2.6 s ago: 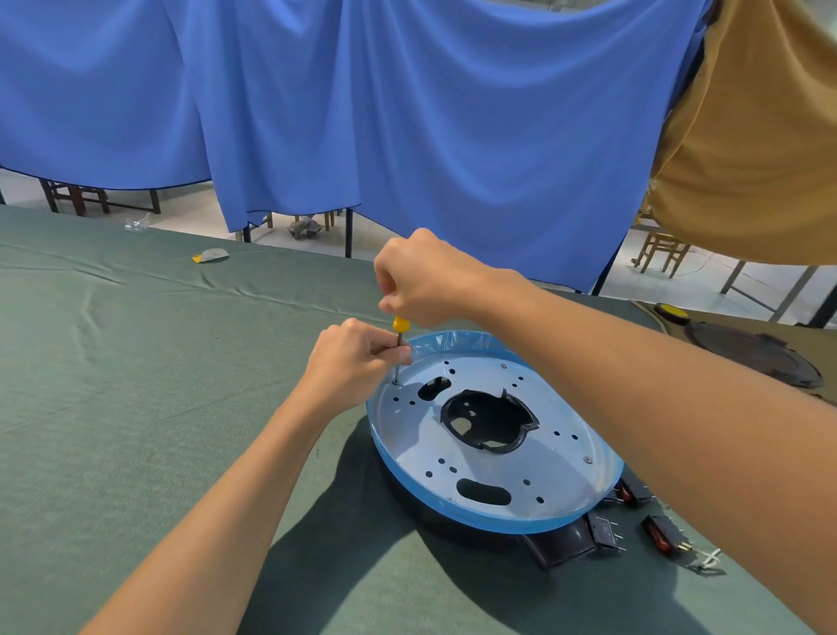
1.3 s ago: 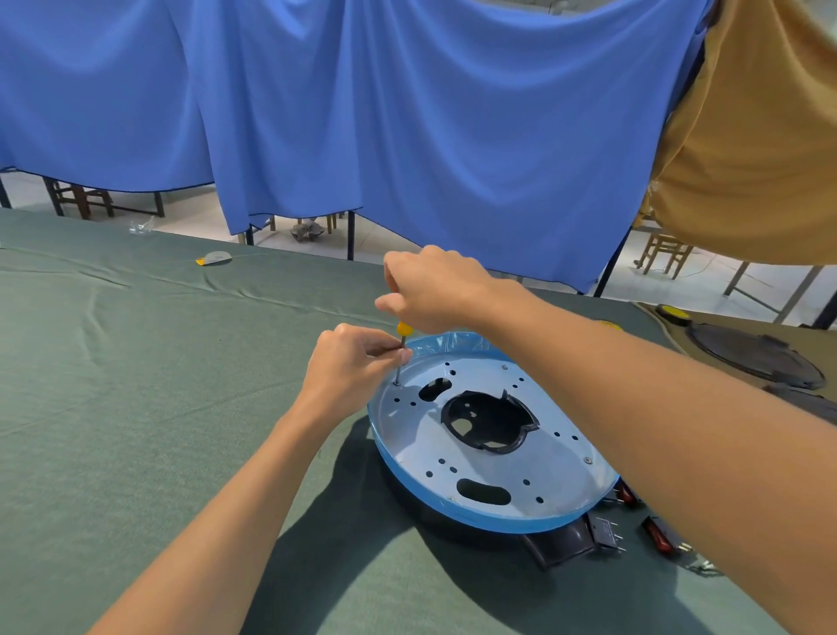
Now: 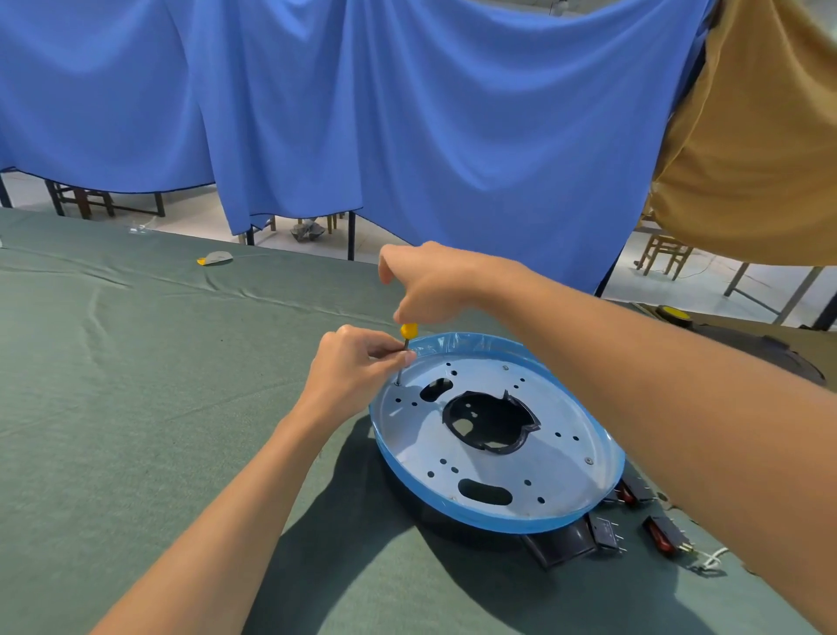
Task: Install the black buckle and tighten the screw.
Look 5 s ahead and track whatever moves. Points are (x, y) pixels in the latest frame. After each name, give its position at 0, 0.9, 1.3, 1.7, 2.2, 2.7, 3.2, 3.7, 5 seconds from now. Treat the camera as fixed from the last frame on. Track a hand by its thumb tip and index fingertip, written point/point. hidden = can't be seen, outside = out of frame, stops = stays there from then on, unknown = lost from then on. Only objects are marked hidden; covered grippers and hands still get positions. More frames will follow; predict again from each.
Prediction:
right hand: (396, 304)/(395, 284) (375, 305)/(414, 307) (383, 310)/(406, 307) (383, 318)/(403, 308) (389, 315)/(395, 313) (386, 309)/(419, 302) (392, 309)/(401, 306) (402, 318)/(397, 312) (385, 302)/(400, 297)

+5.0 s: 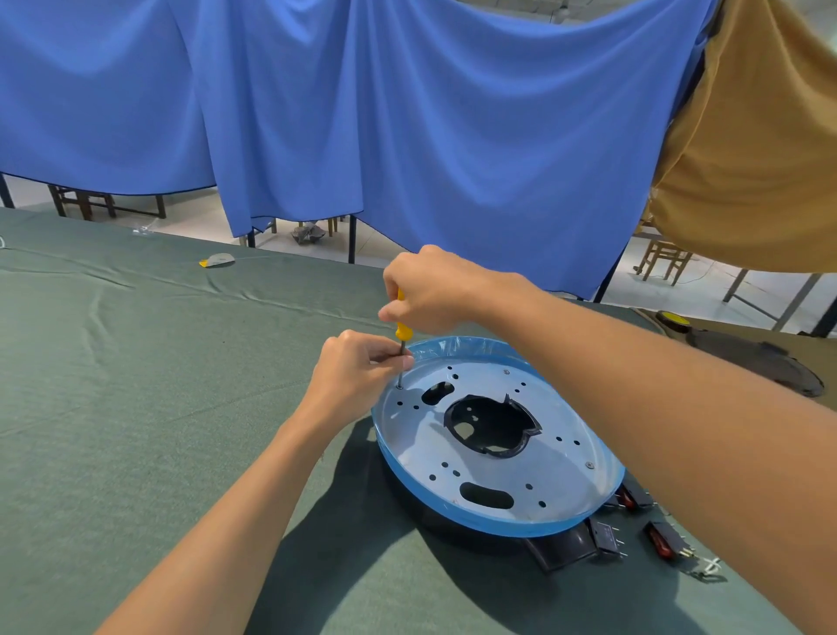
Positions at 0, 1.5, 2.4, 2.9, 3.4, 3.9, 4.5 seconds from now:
blue and black ring-shaped housing: (497, 436) (497, 436) (497, 436) (480, 420) (452, 338) (482, 291) (451, 376)
yellow-handled screwdriver: (404, 333) (411, 334) (429, 328) (538, 347) (571, 319) (580, 366) (576, 393)
left hand: (410, 359)/(411, 359) (410, 361)/(411, 356) (413, 364)/(400, 332) (387, 347)/(392, 371) (358, 252)/(376, 242) (487, 319)/(503, 255) (520, 439)/(512, 386)
right hand: (388, 305)/(402, 300) (405, 290)/(419, 301) (424, 301)/(451, 319) (551, 325)/(548, 363) (591, 311)/(571, 334) (573, 368)/(571, 371) (578, 396)/(562, 404)

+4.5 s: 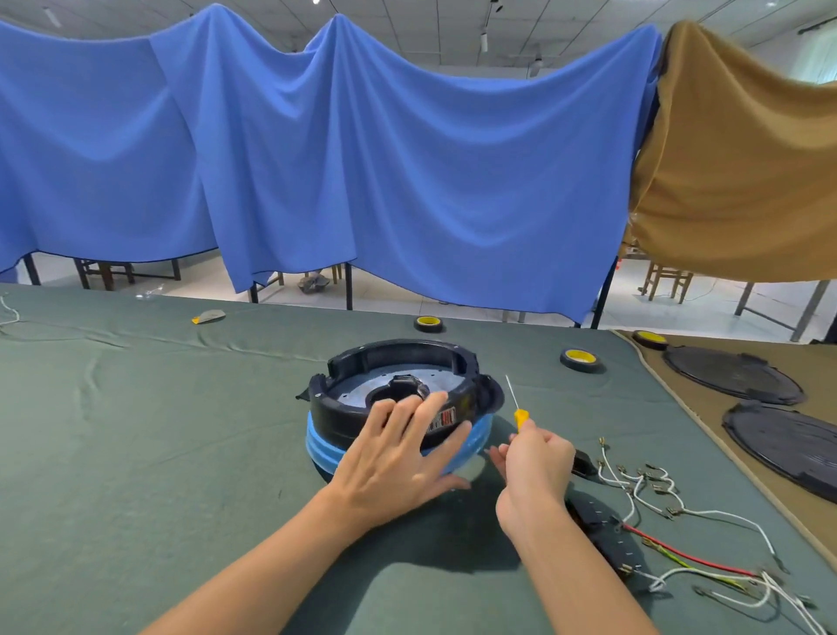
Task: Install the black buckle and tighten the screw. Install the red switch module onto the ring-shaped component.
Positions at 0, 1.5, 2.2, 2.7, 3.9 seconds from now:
blue and black ring-shaped housing: (399, 408) (388, 410) (384, 413) (382, 420) (375, 435)
yellow-handled screwdriver: (521, 416) (466, 476) (508, 427) (505, 436) (505, 436)
red and black rocker switch: (546, 560) (546, 560) (546, 560) (546, 560) (458, 429)
left hand: (467, 465)/(458, 414) (403, 441)/(409, 407) (414, 417)/(414, 397) (437, 415)/(425, 392) (410, 416)/(401, 437)
right hand: (526, 420)/(511, 429) (453, 453)/(461, 461) (529, 431)/(522, 427) (533, 466)/(519, 464) (443, 444)/(459, 373)

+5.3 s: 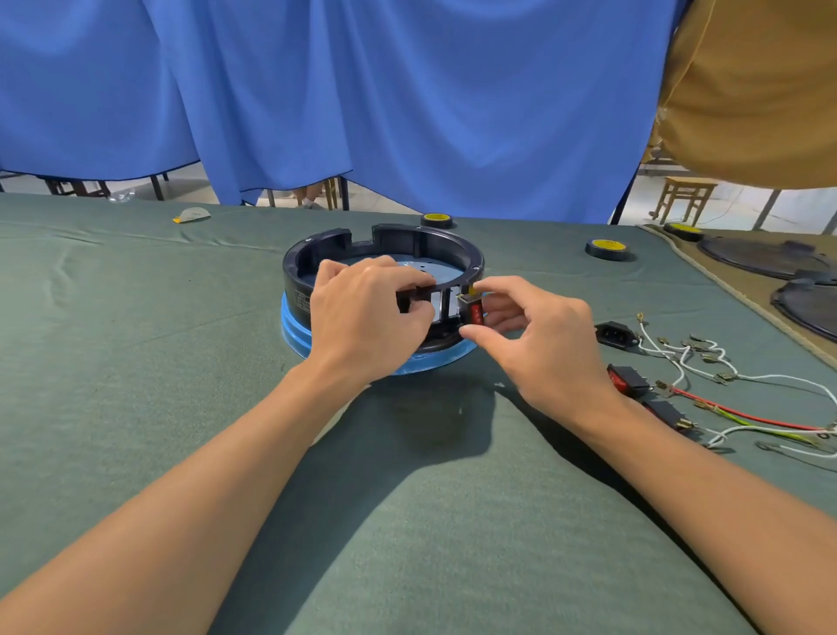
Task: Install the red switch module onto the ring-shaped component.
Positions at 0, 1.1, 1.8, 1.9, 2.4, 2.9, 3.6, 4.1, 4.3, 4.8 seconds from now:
red and black rocker switch: (473, 312) (458, 318) (465, 325) (470, 317) (465, 290) (466, 290) (473, 290) (479, 292) (473, 294) (483, 316)
left hand: (418, 290)/(434, 271) (448, 281)/(444, 290) (455, 284)/(452, 286) (453, 290)/(452, 277) (468, 302)/(473, 277) (443, 295)/(474, 247) (454, 298)/(481, 268) (458, 305)/(475, 288) (472, 313)/(480, 292) (478, 329)/(458, 281)
right hand: (463, 324)/(470, 286) (444, 329)/(456, 302) (455, 331)/(453, 308) (454, 325)/(462, 304) (473, 292)/(469, 274) (447, 306)/(476, 296) (452, 302)/(478, 300) (475, 292)/(484, 296) (485, 284)/(476, 281) (469, 316)/(474, 312)

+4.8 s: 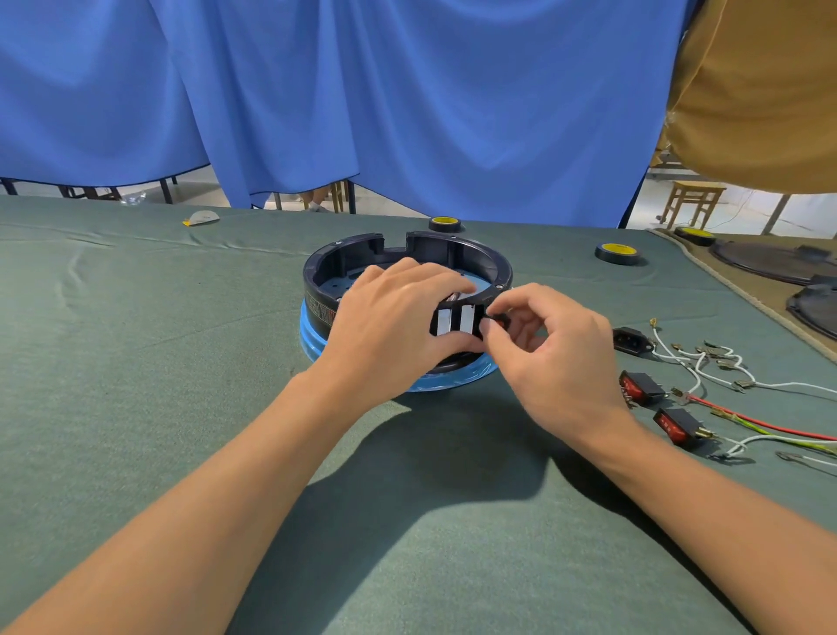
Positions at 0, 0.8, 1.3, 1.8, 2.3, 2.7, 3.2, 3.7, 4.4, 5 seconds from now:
red and black rocker switch: (496, 319) (471, 322) (470, 318) (472, 323) (471, 320) (469, 313) (478, 316) (479, 316) hidden hidden
red and black rocker switch: (618, 393) (618, 393) (618, 393) (618, 393) (618, 393) (618, 393) (618, 393) (566, 349) (484, 313) (466, 328)
left hand: (491, 333)/(471, 284) (473, 338)/(465, 304) (480, 327)/(464, 299) (467, 291)/(465, 298) (470, 320)/(460, 285) (470, 307)/(455, 294) (477, 294)/(459, 302) (467, 304)/(457, 288) (481, 324)/(461, 298) (427, 301)/(439, 287)
right hand: (482, 320)/(488, 316) (462, 332)/(466, 322) (467, 322)/(472, 318) (481, 312)/(485, 315) (476, 327)/(485, 317) (480, 318)/(481, 322) (568, 370)/(562, 361) (546, 365)/(531, 315) (488, 322)/(488, 294) (468, 336)/(469, 314)

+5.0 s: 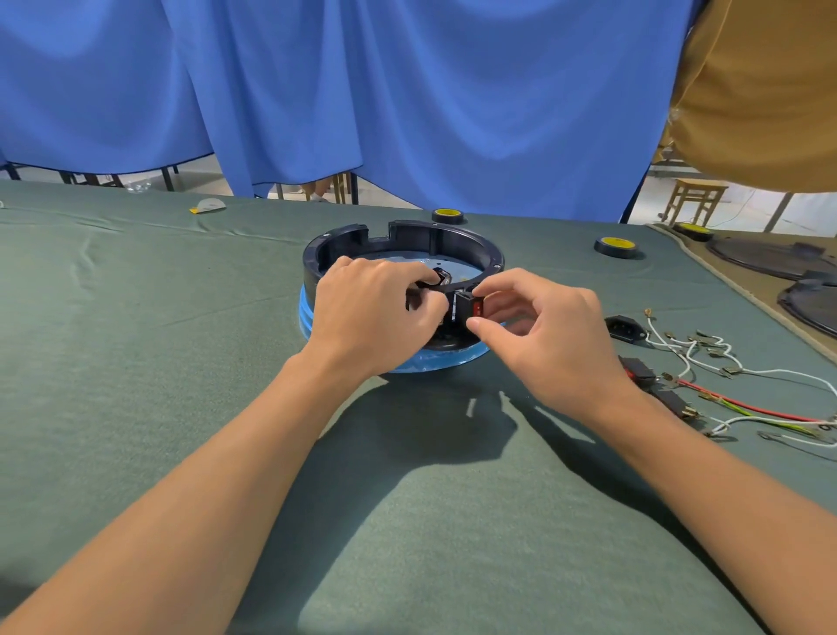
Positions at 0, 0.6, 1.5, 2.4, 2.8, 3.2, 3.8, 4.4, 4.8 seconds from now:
red and black rocker switch: hidden hidden hidden (483, 303) (485, 303) (489, 298) (504, 301) hidden hidden
red and black rocker switch: (468, 308) (467, 306) (467, 311) (466, 308) (468, 312) (473, 305) (490, 307) hidden hidden
red and black rocker switch: (637, 371) (637, 371) (637, 371) (637, 371) (637, 371) (637, 371) (624, 364) (491, 318) (477, 324)
left hand: (431, 285)/(442, 272) (456, 277)/(453, 284) (470, 275)/(447, 290) (459, 304)/(443, 281) (471, 276)/(444, 288) (474, 286)/(442, 293) (479, 300)/(458, 292) (440, 261)/(413, 310) (442, 265)/(411, 320)
right hand: (469, 319)/(471, 298) (465, 317)/(462, 297) (481, 297)/(468, 288) (477, 315)/(471, 280) (475, 314)/(471, 282) (567, 331)/(567, 325) (600, 371)/(590, 348) (494, 340)/(484, 303) (477, 341)/(464, 303)

